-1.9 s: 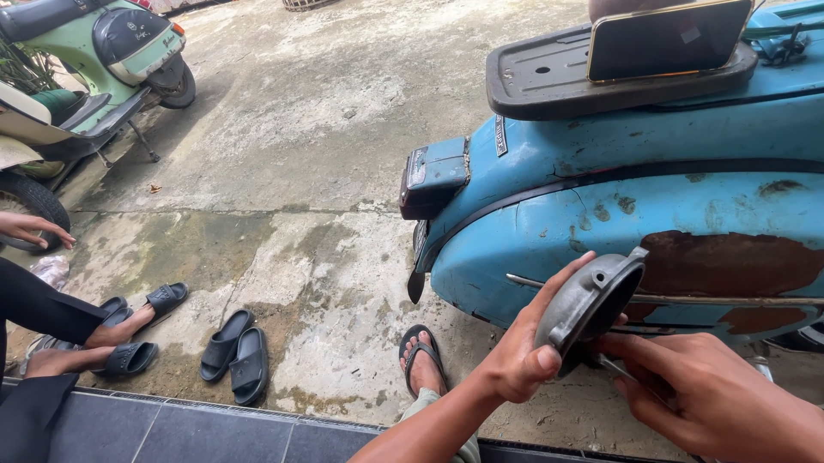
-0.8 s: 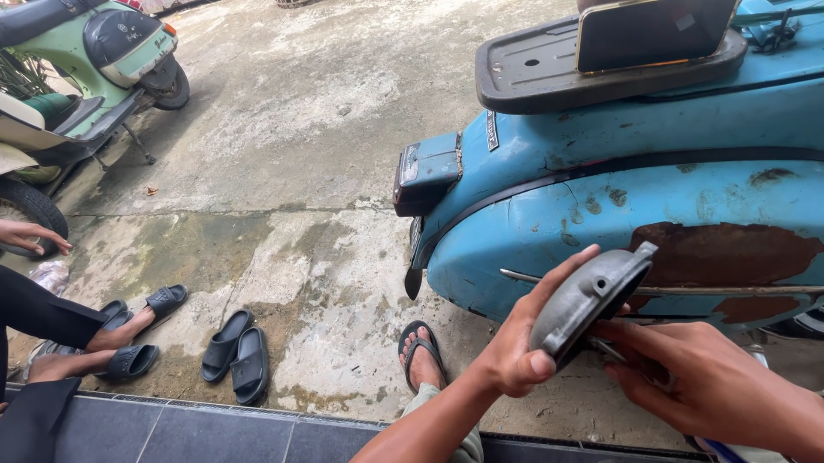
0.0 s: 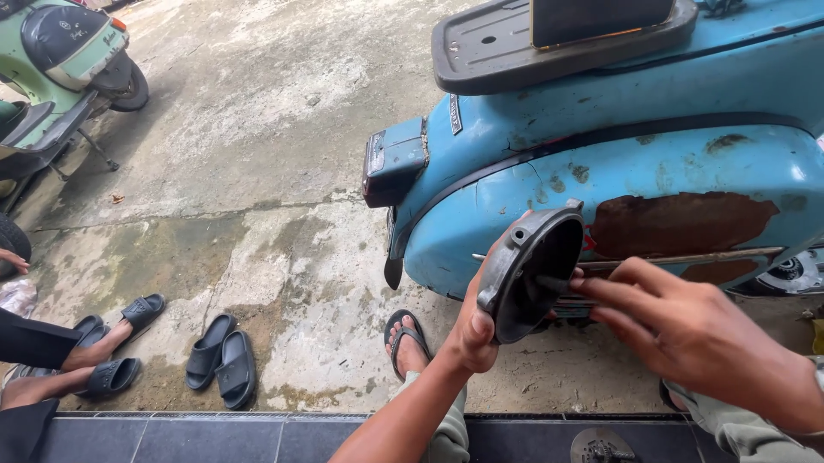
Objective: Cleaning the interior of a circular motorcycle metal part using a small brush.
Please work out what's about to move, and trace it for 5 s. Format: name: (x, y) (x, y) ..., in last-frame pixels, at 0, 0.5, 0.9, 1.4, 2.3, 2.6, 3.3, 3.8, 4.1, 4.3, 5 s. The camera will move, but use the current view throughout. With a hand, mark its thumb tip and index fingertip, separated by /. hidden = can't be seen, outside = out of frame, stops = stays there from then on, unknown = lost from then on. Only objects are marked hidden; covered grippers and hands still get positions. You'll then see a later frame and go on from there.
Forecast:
round grey metal engine cover: (533, 274) (536, 274) (533, 273) (539, 274) (537, 276) (530, 276) (540, 280) (544, 283) (545, 286) (547, 286) (553, 289)
blue-handled toothbrush: (631, 302) (618, 291) (652, 271) (648, 289) (662, 276) (661, 272) (657, 259) (639, 277) (653, 261) (676, 250) (667, 247)
left hand: (486, 320)/(531, 216) (487, 322)/(530, 219) (487, 311)/(531, 217) (495, 316)/(532, 216) (494, 310)/(539, 218) (483, 302)/(533, 222) (492, 307)/(544, 228) (494, 305)/(552, 235) (493, 306)/(551, 235) (497, 306)/(555, 237) (500, 302)/(564, 242)
right hand: (600, 320)/(573, 281) (621, 306)/(580, 276) (630, 292)/(598, 265) (612, 309)/(575, 293) (629, 291)/(596, 271) (631, 287)/(601, 268) (629, 288)/(597, 265) (624, 298)/(582, 290) (629, 294)/(597, 278) (643, 283)/(609, 262) (638, 274)/(607, 263)

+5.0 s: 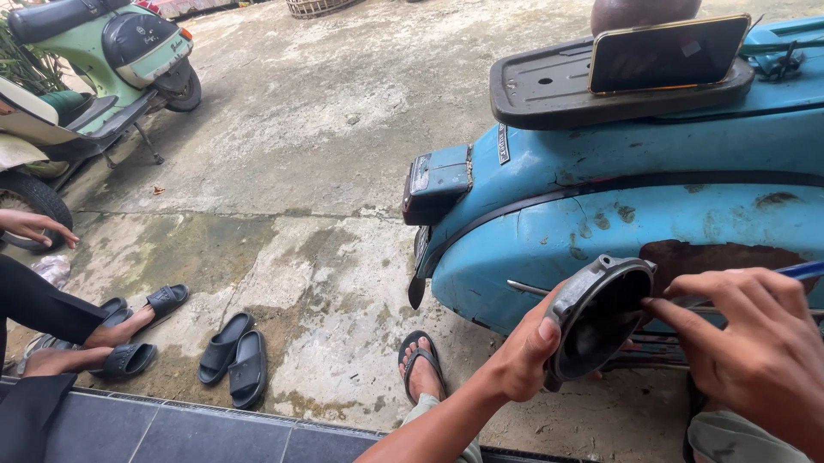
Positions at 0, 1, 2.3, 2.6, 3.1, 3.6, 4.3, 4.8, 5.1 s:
round grey metal engine cover: (601, 319) (601, 318) (594, 308) (602, 311) (598, 312) (589, 311) (592, 314) (588, 309) (584, 308)
blue-handled toothbrush: (715, 293) (691, 320) (704, 309) (703, 307) (705, 313) (702, 328) (697, 335) (671, 358) (699, 355)
left hand: (554, 324)/(610, 277) (547, 319)/(613, 278) (523, 283)/(601, 275) (531, 285)/(610, 281) (524, 283)/(605, 280) (516, 281)/(590, 270) (518, 286)/(594, 276) (523, 291)/(593, 280) (513, 286)/(587, 275)
right hand: (682, 318)/(651, 303) (674, 334)/(646, 308) (672, 337)/(651, 309) (668, 326)/(641, 307) (675, 332)/(643, 309) (654, 349)/(627, 322) (649, 352)/(627, 322) (641, 359)/(618, 334) (655, 353)/(632, 332)

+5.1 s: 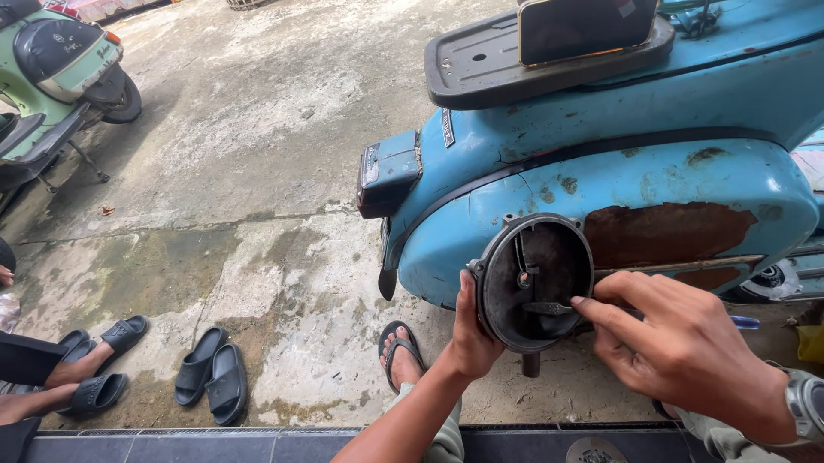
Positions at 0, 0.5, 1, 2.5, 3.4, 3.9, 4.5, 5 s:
round grey metal engine cover: (534, 283) (538, 287) (536, 286) (557, 307) (559, 318) (563, 328) (554, 326) (550, 325)
blue-handled toothbrush: (641, 315) (642, 305) (631, 303) (649, 288) (637, 285) (653, 276) (650, 280) (656, 285)
left hand: (463, 271)/(536, 250) (466, 274)/(539, 252) (462, 272)/(538, 249) (500, 284)/(573, 275) (499, 282)/(577, 280) (510, 297)/(576, 303) (494, 284)/(576, 286) (480, 275)/(570, 275)
right hand: (602, 318)/(580, 302) (600, 318)/(584, 298) (600, 321)/(573, 298) (612, 309)/(583, 283) (609, 311)/(578, 289) (624, 301)/(590, 283) (613, 310)/(582, 286) (618, 296)/(586, 269)

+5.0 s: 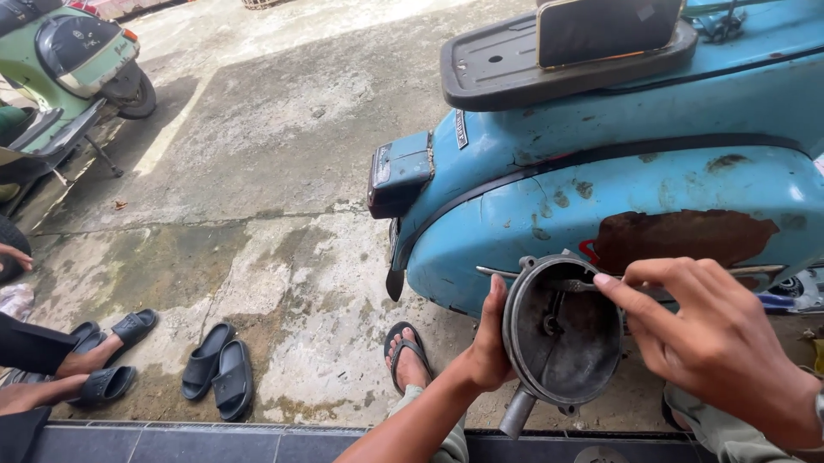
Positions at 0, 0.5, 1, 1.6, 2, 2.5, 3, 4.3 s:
blue-handled toothbrush: (676, 293) (667, 292) (685, 280) (676, 286) (686, 276) (669, 284) (679, 273) (668, 274)
right hand: (635, 303)/(602, 275) (629, 312)/(598, 284) (641, 302)/(608, 279) (634, 307)/(599, 286) (646, 296)/(617, 274) (634, 304)/(599, 286) (644, 294)/(620, 273) (634, 292)/(618, 275)

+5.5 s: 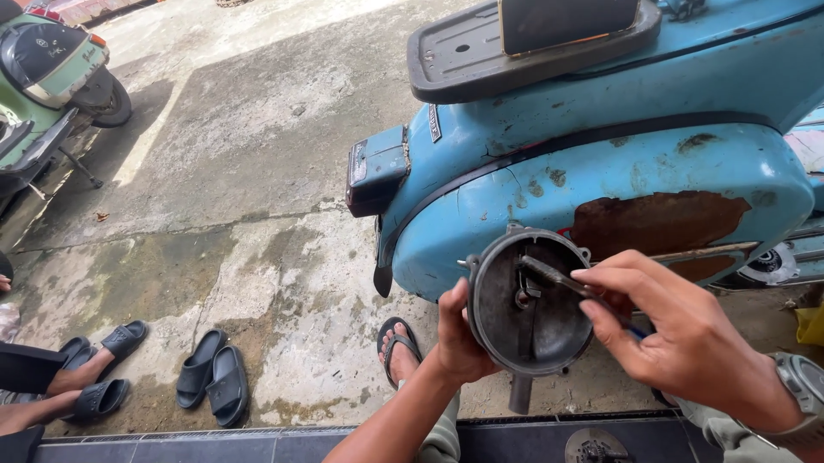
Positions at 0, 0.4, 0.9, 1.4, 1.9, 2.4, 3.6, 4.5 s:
round grey metal engine cover: (532, 302) (524, 299) (503, 294) (507, 294) (511, 306) (513, 316) (524, 328) (523, 314)
blue-handled toothbrush: (605, 306) (570, 362) (599, 345) (614, 308) (631, 300) (643, 294) (652, 279) (648, 275)
left hand: (460, 283)/(542, 276) (459, 308)/(511, 250) (473, 357)/(497, 227) (509, 381)/(493, 225) (517, 405)/(494, 233) (525, 418)/(486, 236) (531, 429)/(509, 247) (523, 386)/(503, 245)
right hand: (588, 312)/(577, 276) (548, 371)/(524, 343) (577, 348)/(560, 350) (584, 327)/(565, 309) (589, 323)/(572, 300) (596, 317)/(573, 293) (613, 292)/(607, 278) (602, 306)/(578, 293)

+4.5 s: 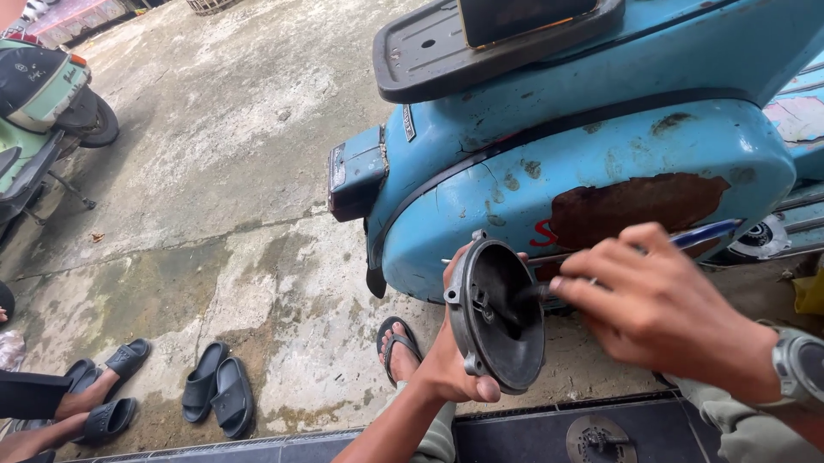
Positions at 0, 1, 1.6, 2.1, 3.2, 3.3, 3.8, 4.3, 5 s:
round grey metal engine cover: (497, 315) (499, 313) (502, 313) (504, 317) (507, 322) (505, 322) (508, 325) (507, 326) (515, 332)
blue-handled toothbrush: (627, 264) (632, 250) (634, 254) (613, 271) (622, 255) (616, 271) (619, 256) (604, 276) (613, 257)
left hand: (496, 391)/(477, 244) (462, 352)/(522, 313) (462, 345)/(523, 307) (479, 343)/(496, 323) (436, 306)/(520, 293) (435, 301)/(519, 290) (433, 298)/(515, 284) (432, 297)/(509, 280) (443, 297)/(526, 290)
right hand: (584, 298)/(558, 287) (593, 287)/(560, 270) (589, 289)/(556, 272) (566, 311)/(556, 311) (577, 287)/(562, 281) (575, 314)/(561, 313) (577, 289)/(561, 288) (567, 317)/(555, 320) (571, 295)/(553, 290)

